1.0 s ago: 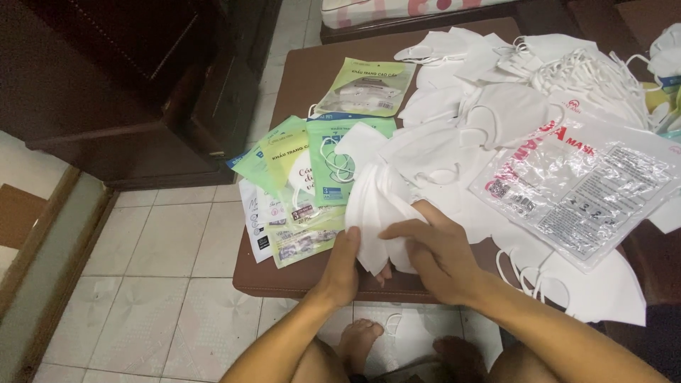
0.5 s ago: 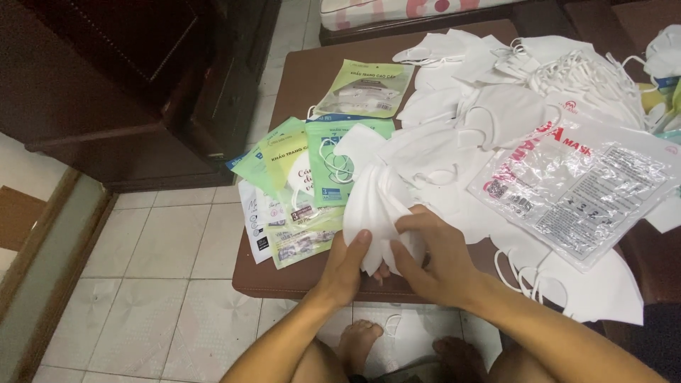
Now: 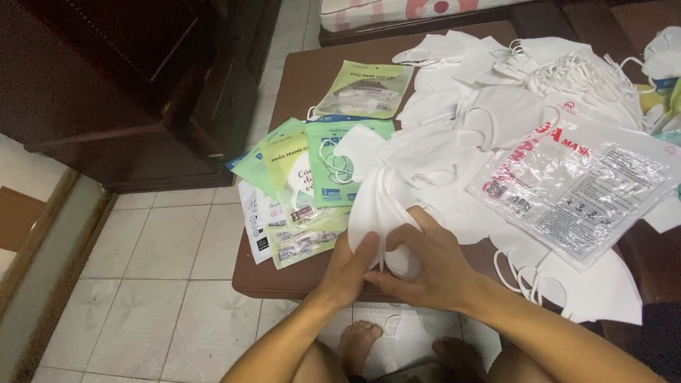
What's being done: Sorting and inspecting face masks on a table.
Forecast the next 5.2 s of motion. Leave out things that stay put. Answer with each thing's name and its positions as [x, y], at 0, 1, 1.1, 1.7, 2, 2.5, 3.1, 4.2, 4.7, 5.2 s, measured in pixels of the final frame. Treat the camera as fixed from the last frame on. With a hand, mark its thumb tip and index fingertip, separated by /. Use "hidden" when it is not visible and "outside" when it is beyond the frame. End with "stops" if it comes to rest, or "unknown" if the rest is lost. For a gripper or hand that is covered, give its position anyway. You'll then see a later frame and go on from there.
stack of white face masks: [381, 218] [400, 226] [406, 220] [414, 293] [403, 317] [398, 341] [333, 199] [330, 215] [335, 223] [347, 235]
single white folded face mask: [460, 213] [460, 213] [460, 213] [460, 213] [460, 213] [460, 213] [460, 213] [439, 212] [419, 237] [375, 240]
left hand: [374, 229]/[394, 241] [381, 232]/[384, 204] [373, 230]/[382, 209] [413, 295]/[403, 279] [404, 337]/[395, 301] [389, 348]/[389, 313] [338, 188]/[314, 172] [323, 214]/[313, 187] [336, 223]/[327, 200] [351, 211]/[352, 211]
right hand: [377, 269]/[390, 246] [389, 256]/[402, 190] [400, 241]/[408, 180] [418, 298]/[427, 272] [422, 343]/[415, 325] [413, 357]/[432, 332] [469, 241]/[465, 236] [475, 235]/[464, 222] [439, 200]/[438, 180] [379, 199]/[398, 192]

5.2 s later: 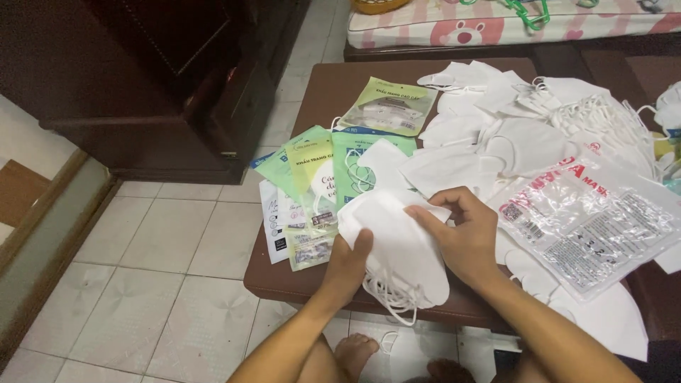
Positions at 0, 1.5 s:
stack of white face masks: [381, 239] [476, 310]
left hand: [393, 215]/[384, 218] [485, 297]/[482, 293]
right hand: [413, 209]/[432, 204] [475, 330]/[484, 302]

